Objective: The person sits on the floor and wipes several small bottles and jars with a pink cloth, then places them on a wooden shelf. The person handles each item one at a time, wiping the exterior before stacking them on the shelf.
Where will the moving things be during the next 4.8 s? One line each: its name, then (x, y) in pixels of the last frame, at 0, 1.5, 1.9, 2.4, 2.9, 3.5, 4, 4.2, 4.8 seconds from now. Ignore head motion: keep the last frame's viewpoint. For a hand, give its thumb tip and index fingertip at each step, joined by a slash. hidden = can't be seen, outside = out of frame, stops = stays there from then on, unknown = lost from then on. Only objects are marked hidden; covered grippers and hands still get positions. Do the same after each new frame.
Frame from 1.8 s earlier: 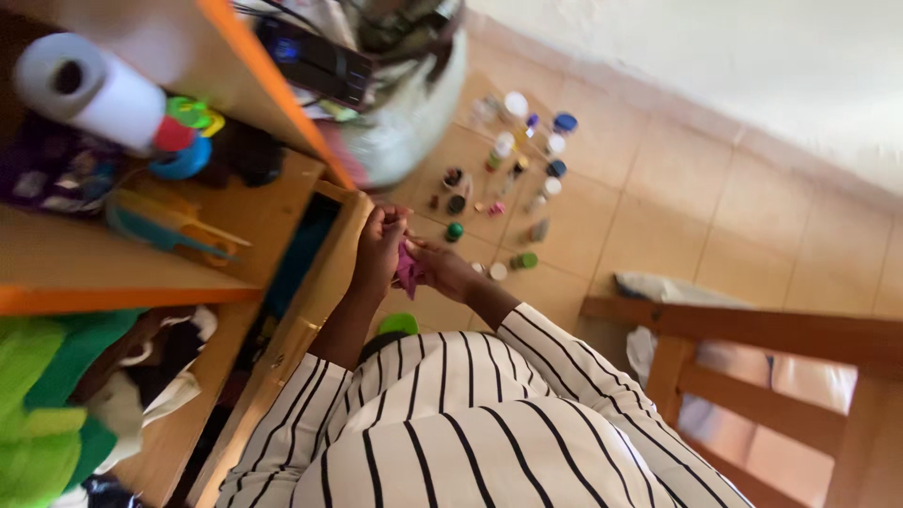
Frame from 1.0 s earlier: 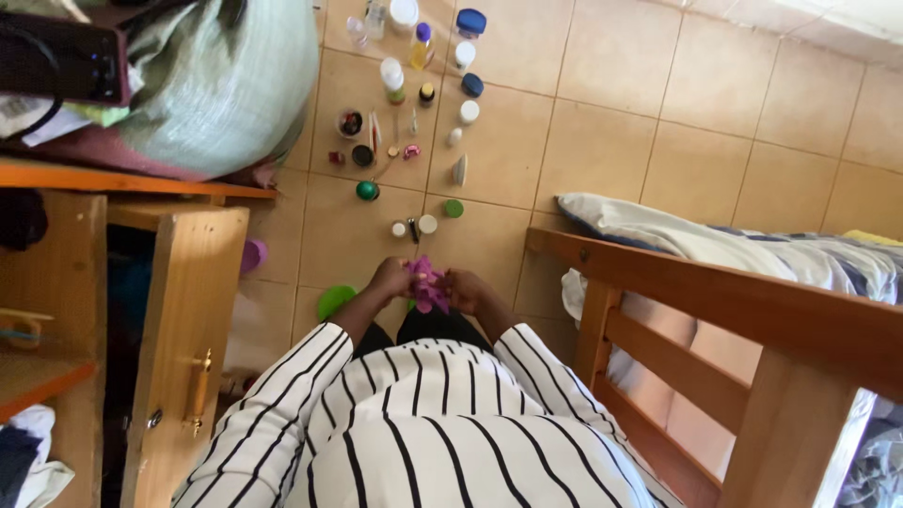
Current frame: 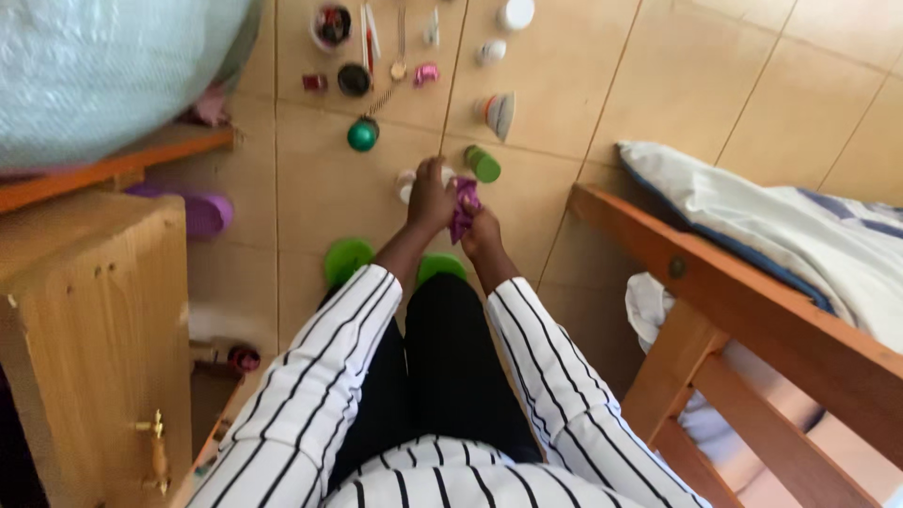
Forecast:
pink cloth: (464, 206) (447, 147) (362, 139) (329, 121) (337, 89) (322, 105) (314, 233) (322, 343) (302, 341)
small jar with black lid: (354, 80) (354, 80) (354, 80) (354, 80) (354, 80) (335, 79) (334, 231) (351, 353) (332, 387)
left hand: (455, 180)/(443, 158) (461, 137)/(457, 128) (382, 143)/(365, 142) (338, 128)/(332, 109) (348, 93)/(332, 70) (338, 111)/(312, 73) (336, 245)/(331, 225) (331, 334)/(328, 305) (293, 353)/(286, 330)
right hand: (465, 196)/(459, 192) (491, 152)/(493, 149) (416, 170)/(418, 157) (381, 142)/(386, 121) (358, 96)/(363, 62) (347, 119)/(350, 66) (341, 277)/(329, 243) (338, 375)/(338, 328) (333, 431)/(334, 373)

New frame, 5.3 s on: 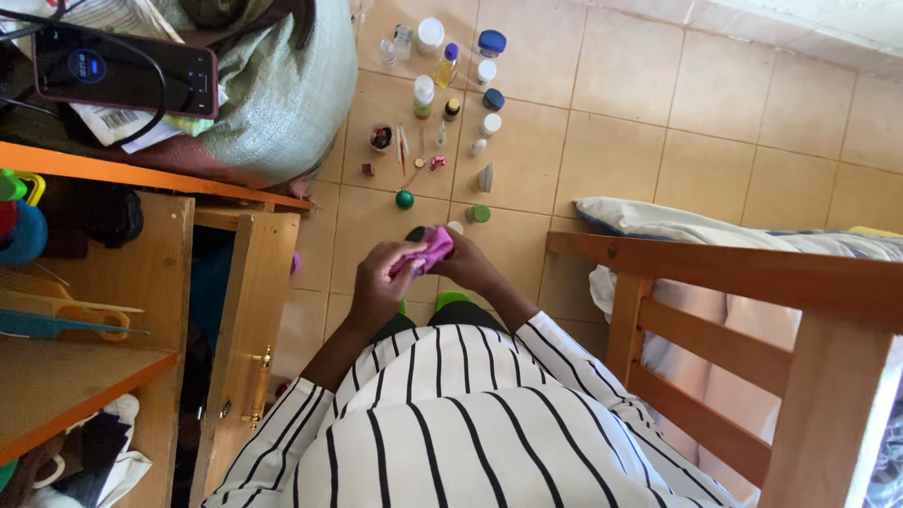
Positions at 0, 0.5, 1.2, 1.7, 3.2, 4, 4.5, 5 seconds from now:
pink cloth: (429, 251) (408, 244) (393, 241) (387, 234) (275, 160) (278, 221) (226, 260) (277, 244)
small jar with black lid: (418, 237) (415, 263) (407, 255) (412, 252) (320, 220) (302, 235) (302, 229) (278, 250)
left hand: (414, 261)/(419, 247) (396, 261)/(403, 241) (378, 258)/(384, 242) (379, 251)/(382, 234) (269, 200)/(274, 163) (248, 240)/(285, 190) (204, 291)/(238, 226) (236, 235)/(268, 200)
right hand: (423, 269)/(422, 235) (411, 288)/(410, 246) (407, 276)/(403, 252) (420, 245)/(402, 256) (346, 219)/(333, 190) (303, 275)/(297, 207) (321, 268)/(319, 201) (290, 272)/(250, 232)

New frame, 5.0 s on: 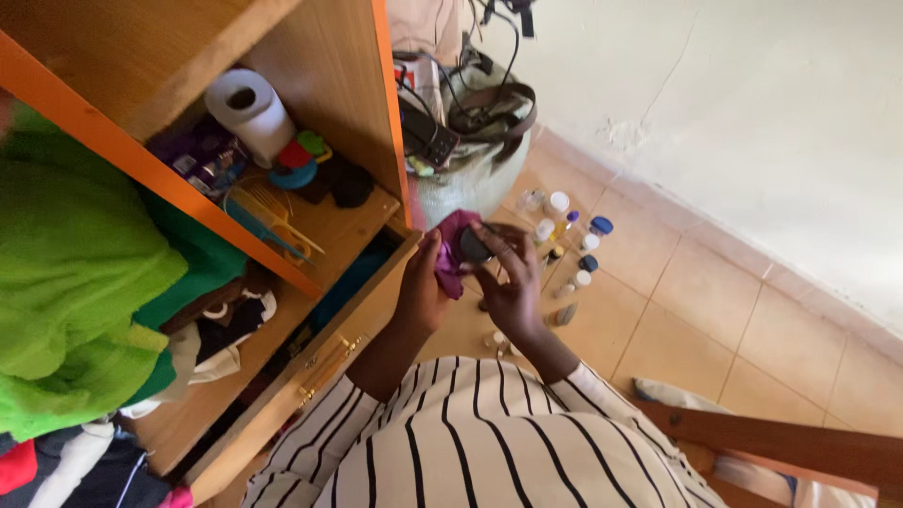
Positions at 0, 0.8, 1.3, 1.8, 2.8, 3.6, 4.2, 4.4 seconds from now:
pink cloth: (451, 250) (449, 263) (454, 276) (460, 240) (455, 252) (213, 161) (282, 186) (305, 194)
small jar with black lid: (474, 246) (472, 229) (475, 243) (494, 236) (475, 244) outside outside outside
left hand: (434, 231)/(463, 221) (434, 239)/(455, 229) (444, 239)/(463, 232) (459, 245)/(471, 220) (444, 233)/(467, 222) (178, 169)/(186, 105) (261, 177)/(265, 139) (283, 177)/(287, 148)
right hand: (463, 266)/(476, 223) (464, 250)/(479, 212) (474, 264)/(474, 227) (483, 264)/(515, 231) (465, 275)/(500, 239) (112, 21)/outside (109, 31)/outside (106, 45)/outside

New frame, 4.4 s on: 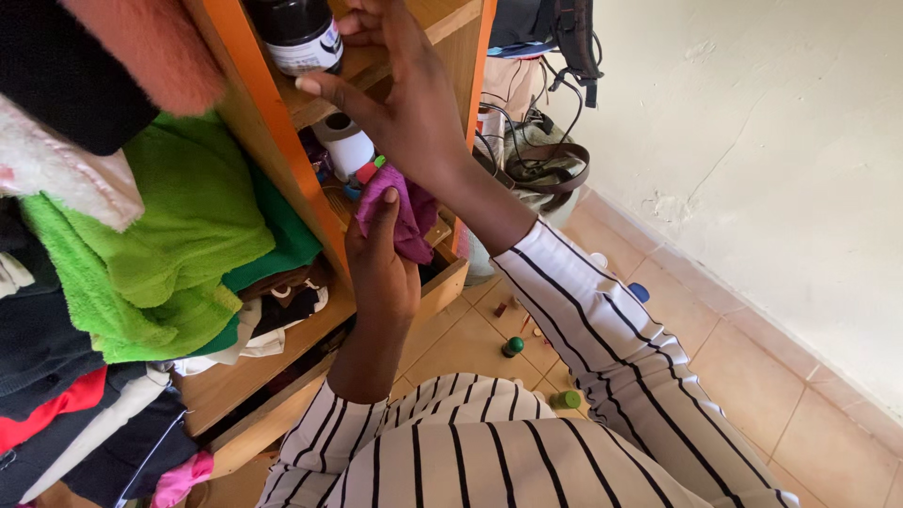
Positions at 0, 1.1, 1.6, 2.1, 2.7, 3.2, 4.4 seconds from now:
pink cloth: (399, 212) (567, 313) (577, 355) (559, 337) (596, 262) (592, 257) (526, 369)
wide jar with white lid: (593, 259) (593, 259) (593, 259) (593, 259) (593, 259) (592, 252) (545, 369)
left hand: (388, 195)/(392, 174) (579, 320)/(570, 295) (582, 347)/(578, 341) (566, 338)/(566, 326) (591, 261)/(596, 251) (586, 266)/(589, 250) (543, 381)/(525, 348)
right hand: (308, 82)/outside (558, 354)/(574, 309) (625, 381)/(625, 368) (588, 391)/(625, 383) (582, 396)/(623, 375) (583, 398)/(625, 374) (583, 367)/(575, 357)

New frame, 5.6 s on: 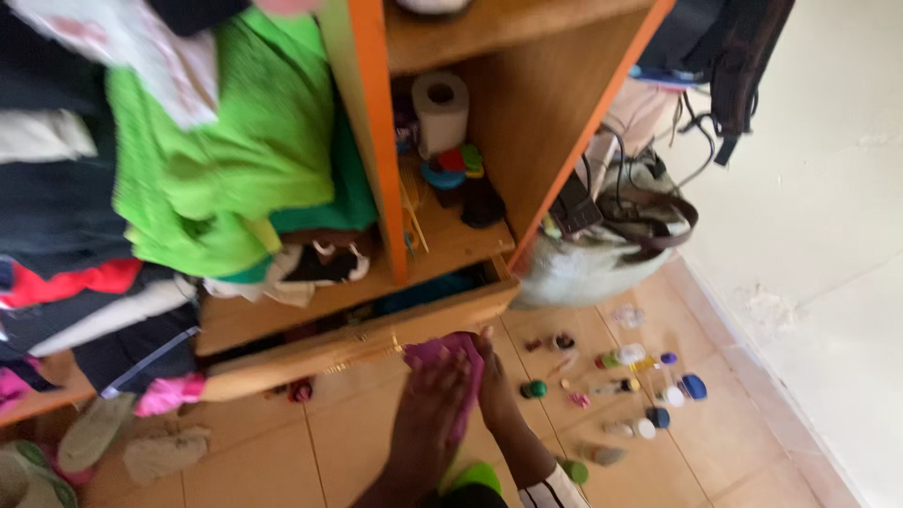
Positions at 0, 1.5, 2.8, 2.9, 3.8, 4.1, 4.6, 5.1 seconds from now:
pink cloth: (451, 367) (513, 434) (561, 465) (539, 440) (525, 457) (511, 433) (501, 454) (534, 493)
wide jar with white lid: hidden (524, 437) (568, 460) (556, 439) (543, 482) (537, 491) (526, 471) (551, 479)
left hand: (459, 415)/(461, 369) (510, 443)/(512, 411) (564, 473)/(563, 424) (546, 452)/(551, 410) (525, 472)/(529, 415) (503, 437)/(501, 384) (505, 473)/(510, 425) outside/(547, 463)
right hand: (489, 344)/(455, 348) (557, 417)/(515, 391) (540, 451)/(556, 410) (586, 423)/(553, 401) (553, 459)/(528, 408) (546, 472)/(512, 432) (527, 457)/(532, 412) (563, 449)/(547, 411)

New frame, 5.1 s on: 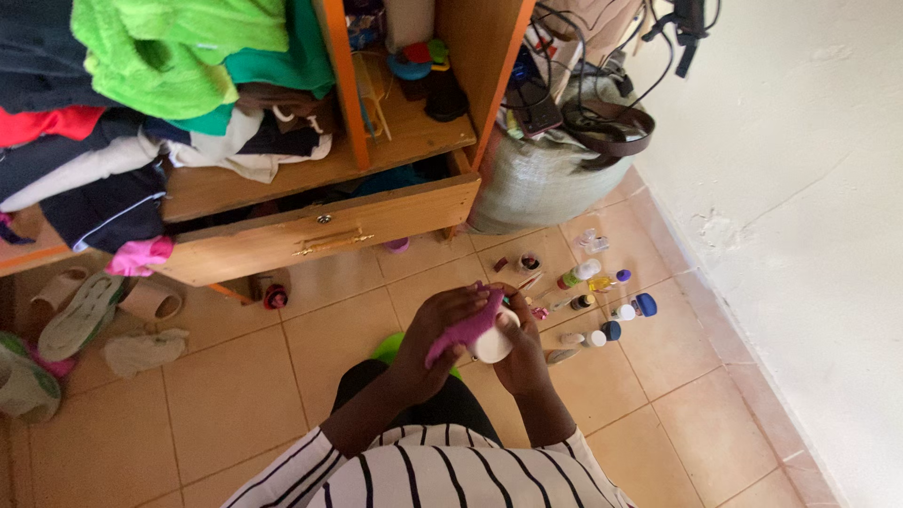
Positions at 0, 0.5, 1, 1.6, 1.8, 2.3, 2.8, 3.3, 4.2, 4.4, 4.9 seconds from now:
pink cloth: (464, 327) (476, 334) (476, 330) (467, 335) (467, 342) (469, 352) (461, 335) (456, 339) (458, 346) (454, 328) (449, 307)
wide jar with white lid: (491, 339) (496, 342) (490, 350) (492, 347) (492, 354) (494, 347) (484, 308) (462, 357) (469, 367) (467, 360) (487, 314)
left hand: (466, 346)/(479, 305) (473, 352)/(482, 314) (478, 343)/(494, 308) (485, 368)/(484, 307) (486, 384)/(483, 315) (486, 378)/(484, 318) (473, 353)/(466, 295) (464, 332)/(485, 314) (464, 343)/(484, 326) (460, 322)/(482, 325) (450, 303)/(459, 304)
right hand: (504, 314)/(494, 289) (497, 321)/(490, 300) (520, 310)/(489, 299) (523, 296)/(491, 309) (528, 292)/(491, 309) (511, 302)/(489, 307) (484, 313)/(467, 301) (469, 339)/(461, 315) (466, 354)/(471, 312) (472, 365)/(469, 309) (495, 312)/(494, 295)

